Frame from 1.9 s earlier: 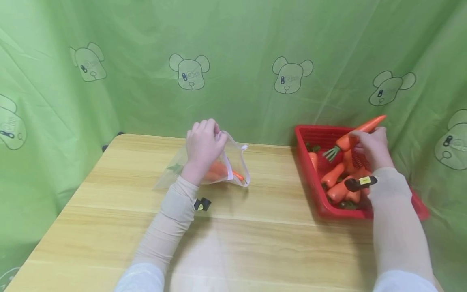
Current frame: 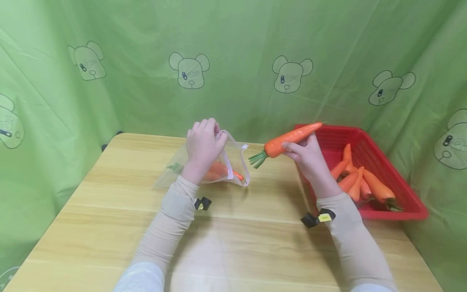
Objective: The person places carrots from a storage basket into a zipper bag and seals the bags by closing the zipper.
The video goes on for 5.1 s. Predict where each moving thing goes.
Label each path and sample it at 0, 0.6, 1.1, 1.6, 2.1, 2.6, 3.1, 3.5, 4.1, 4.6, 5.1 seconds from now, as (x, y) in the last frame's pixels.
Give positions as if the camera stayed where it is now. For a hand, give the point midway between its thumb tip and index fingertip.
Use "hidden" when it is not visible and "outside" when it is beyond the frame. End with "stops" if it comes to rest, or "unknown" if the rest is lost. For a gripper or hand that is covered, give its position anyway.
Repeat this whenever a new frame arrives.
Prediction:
carrot with thin green stalks: (287, 140) (260, 151) (258, 153) (258, 156) (247, 155) (238, 164) (236, 165) (230, 166) (223, 171) (226, 169) (230, 170)
left hand: (231, 133) (232, 133) (232, 133) (231, 133) (233, 134) (233, 134) (233, 134) (233, 134) (232, 131) (235, 126) (233, 123)
right hand: (300, 135) (274, 144) (276, 142) (279, 142) (274, 149) (264, 157) (270, 155) (264, 159) (259, 162) (261, 159) (271, 150)

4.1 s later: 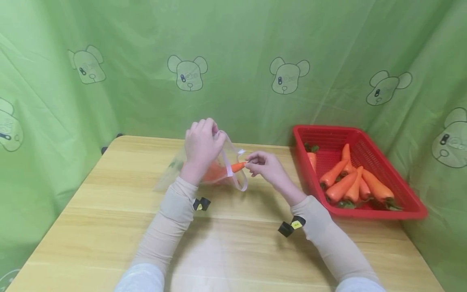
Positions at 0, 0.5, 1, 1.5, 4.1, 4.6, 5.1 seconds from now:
clear zipper bag: (212, 164) (214, 161) (216, 159) (217, 157) (221, 156) stops
carrot with thin green stalks: (222, 172) (225, 170) (228, 170) (230, 168) stops
long carrot with green leaves: (333, 173) (333, 173) (333, 173) (333, 173) hidden (338, 174) (347, 159)
orange carrot with green top: (210, 170) (213, 166) (213, 165) (214, 163) stops
left hand: (230, 132) (233, 127) (231, 124) (229, 119) (234, 120) stops
right hand: (257, 163) (260, 159) (269, 150) (307, 131) unknown

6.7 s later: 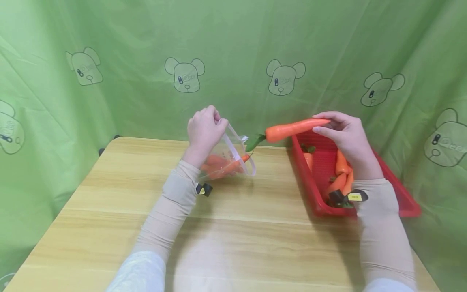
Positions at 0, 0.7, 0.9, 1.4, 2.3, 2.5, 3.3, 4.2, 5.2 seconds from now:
long carrot with green leaves: (292, 129) (258, 135) (248, 137) (227, 151) (215, 165) stops
right hand: (324, 124) (289, 130) (280, 131) (259, 138) (265, 140) (273, 138) (310, 128) (322, 139) unknown

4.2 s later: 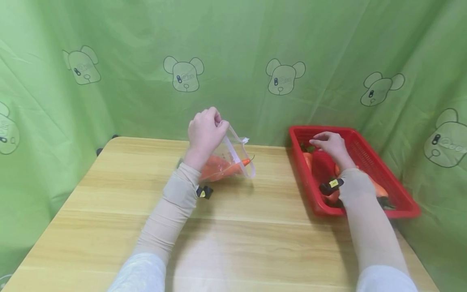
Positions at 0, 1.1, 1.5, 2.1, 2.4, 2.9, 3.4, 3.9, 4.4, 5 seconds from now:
carrot with bushy green leaves: (308, 161) (309, 158) (309, 158) (315, 156) (317, 151) (326, 137) (318, 131) (297, 131) (270, 136) (252, 150)

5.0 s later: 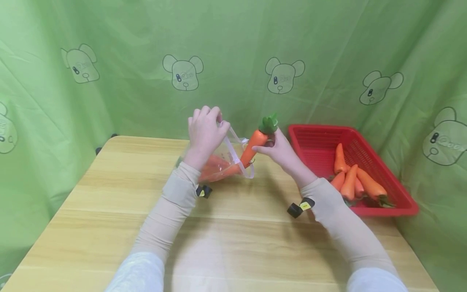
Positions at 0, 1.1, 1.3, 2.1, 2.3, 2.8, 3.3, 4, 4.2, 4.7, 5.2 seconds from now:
carrot with bushy green leaves: (252, 148) (246, 148) (238, 155) (221, 165) (221, 164) (212, 168) stops
right hand: (269, 137) (276, 133) (269, 140) (253, 155) (257, 147) (249, 155) (263, 150) (300, 139) (313, 139) (349, 145) (370, 162)

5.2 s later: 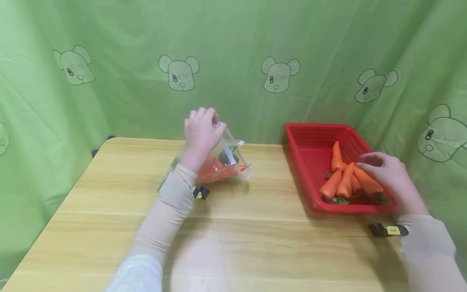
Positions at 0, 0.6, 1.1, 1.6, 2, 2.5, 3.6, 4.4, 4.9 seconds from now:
carrot with dark stem: (367, 182) (365, 179) (365, 180) (365, 179) (365, 177) (365, 173) (354, 152) (296, 150) (264, 153)
right hand: (366, 160) (375, 180) (378, 182) (379, 180) (387, 183) (391, 180) (386, 159) (330, 151) (298, 150)

